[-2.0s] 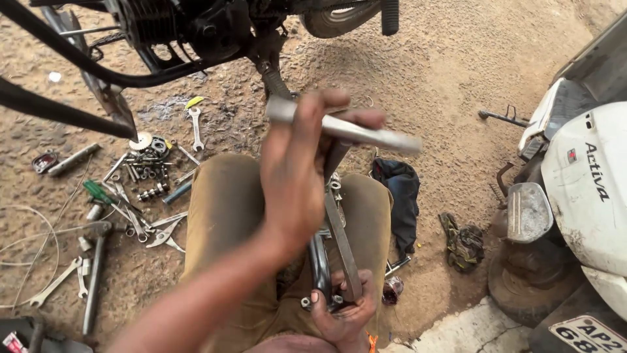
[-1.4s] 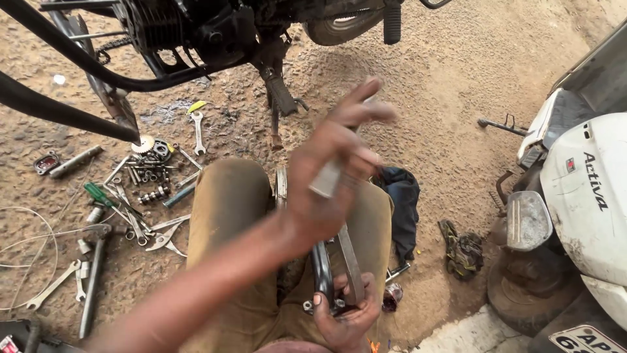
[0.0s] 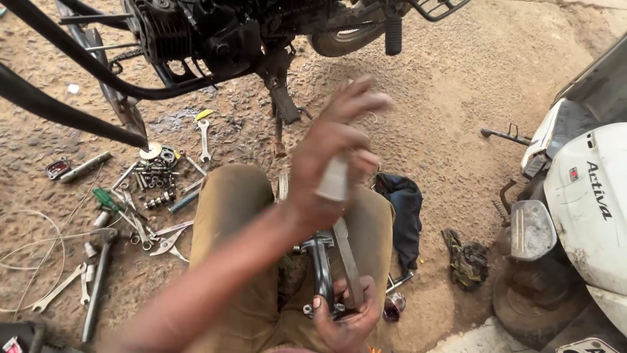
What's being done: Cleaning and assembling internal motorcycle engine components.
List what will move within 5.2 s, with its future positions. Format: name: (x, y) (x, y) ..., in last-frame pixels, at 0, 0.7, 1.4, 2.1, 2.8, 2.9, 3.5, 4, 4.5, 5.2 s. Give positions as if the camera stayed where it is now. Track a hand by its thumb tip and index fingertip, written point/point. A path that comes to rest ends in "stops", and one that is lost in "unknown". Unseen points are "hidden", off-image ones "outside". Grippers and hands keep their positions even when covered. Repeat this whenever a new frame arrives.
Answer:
T-handle valve spring compressor: (340, 227) (329, 204) (335, 198) (334, 194) (336, 197) (335, 195) (337, 199) (341, 196) (339, 194) (327, 136)
cylinder head with black intake pipe: (312, 238) (315, 234) (311, 220) (311, 216) (311, 218) (308, 212) (314, 223) (311, 213) (314, 218) (308, 196)
left hand: (412, 149)/(384, 136) (380, 140)/(379, 135) (377, 101)/(371, 123) (378, 102)/(370, 109) (387, 96)/(385, 107) (397, 99)/(385, 111) (341, 104)/(360, 118) (410, 157)/(386, 144) (322, 208)/(315, 142) (290, 223)/(294, 152)
right hand: (319, 296)/(346, 294) (318, 297)/(340, 292) (316, 291)/(347, 283) (317, 286)/(339, 282) (317, 290)/(343, 285) (317, 291)/(345, 288) (320, 288)/(347, 284) (323, 289)/(361, 268) (326, 293)/(365, 270) (336, 199)/(350, 193)

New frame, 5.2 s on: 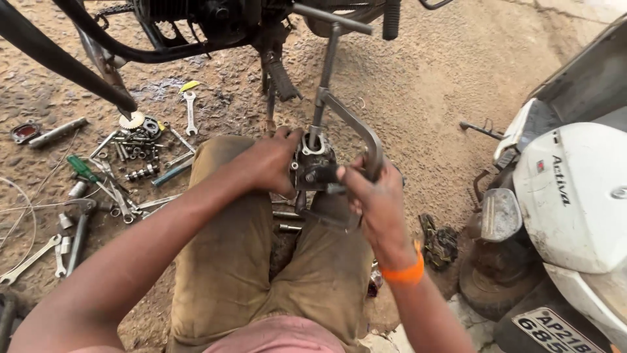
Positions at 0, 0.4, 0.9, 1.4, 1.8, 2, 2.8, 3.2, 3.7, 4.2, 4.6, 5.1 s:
T-handle valve spring compressor: (338, 108) (335, 109) (331, 110) (338, 115) (339, 159) (337, 179) (342, 165) (336, 172) (342, 171) (345, 167) (389, 161) (379, 173)
cylinder head with black intake pipe: (312, 169) (311, 167) (309, 169) (311, 171) (314, 184) (311, 181) (318, 193) (305, 193) (310, 195) (331, 180) (341, 185) (308, 207)
left hand: (290, 197)/(297, 127) (287, 195)/(293, 137) (285, 195)/(291, 141) (285, 200)/(295, 135) (284, 214)/(304, 149) (289, 209)/(305, 168) (382, 123)/(374, 98) (394, 77)/(379, 92) (402, 77)/(387, 101) (384, 114)/(382, 116) (421, 134)/(416, 117) (422, 146)/(415, 123)
right hand: (343, 170)/(355, 166) (340, 149)/(353, 157) (336, 145)/(340, 148) (335, 168)/(354, 174) (327, 249)/(348, 248) (324, 265)/(348, 250) (311, 268)/(331, 260) (297, 271)/(347, 248) (300, 272)/(350, 255) (316, 268)/(365, 244) (341, 196)/(354, 159) (331, 192)/(335, 171)

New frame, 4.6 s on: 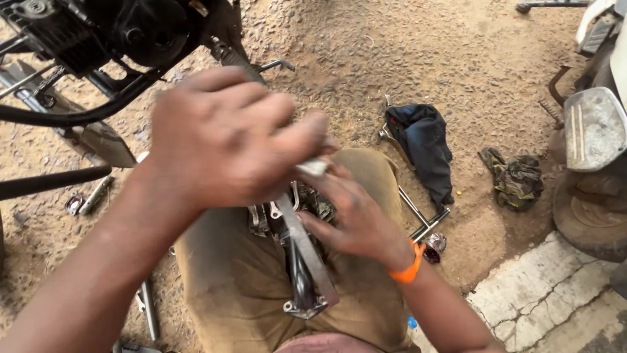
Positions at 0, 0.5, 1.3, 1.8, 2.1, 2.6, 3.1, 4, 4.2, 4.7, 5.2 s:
T-handle valve spring compressor: (285, 206) (275, 229) (252, 246) (249, 249) (240, 264) (248, 222) (281, 222) (279, 238) (282, 228) (262, 214) (275, 197)
cylinder head with black intake pipe: (292, 206) (283, 223) (262, 179) (266, 176) (261, 185) (278, 219) (267, 231) (309, 199) (239, 218) (292, 217) (262, 204)
left hand: (332, 142)/(312, 120) (326, 170)/(313, 133) (287, 179)/(303, 134) (278, 181)/(302, 137) (265, 182)/(276, 112) (226, 65)/(272, 117) (298, 118)/(293, 119) (190, 145)/(238, 103) (188, 120)/(235, 94) (142, 110)/(208, 88) (315, 103)/(305, 108)
right hand: (298, 216)/(299, 168) (309, 196)/(302, 172) (312, 229)/(316, 228) (305, 226)/(313, 225) (304, 224)/(299, 195) (270, 232)/(287, 217) (282, 230)/(280, 220) (310, 223)/(305, 217) (305, 227)/(300, 214) (288, 218)/(304, 210) (278, 220)/(282, 208)

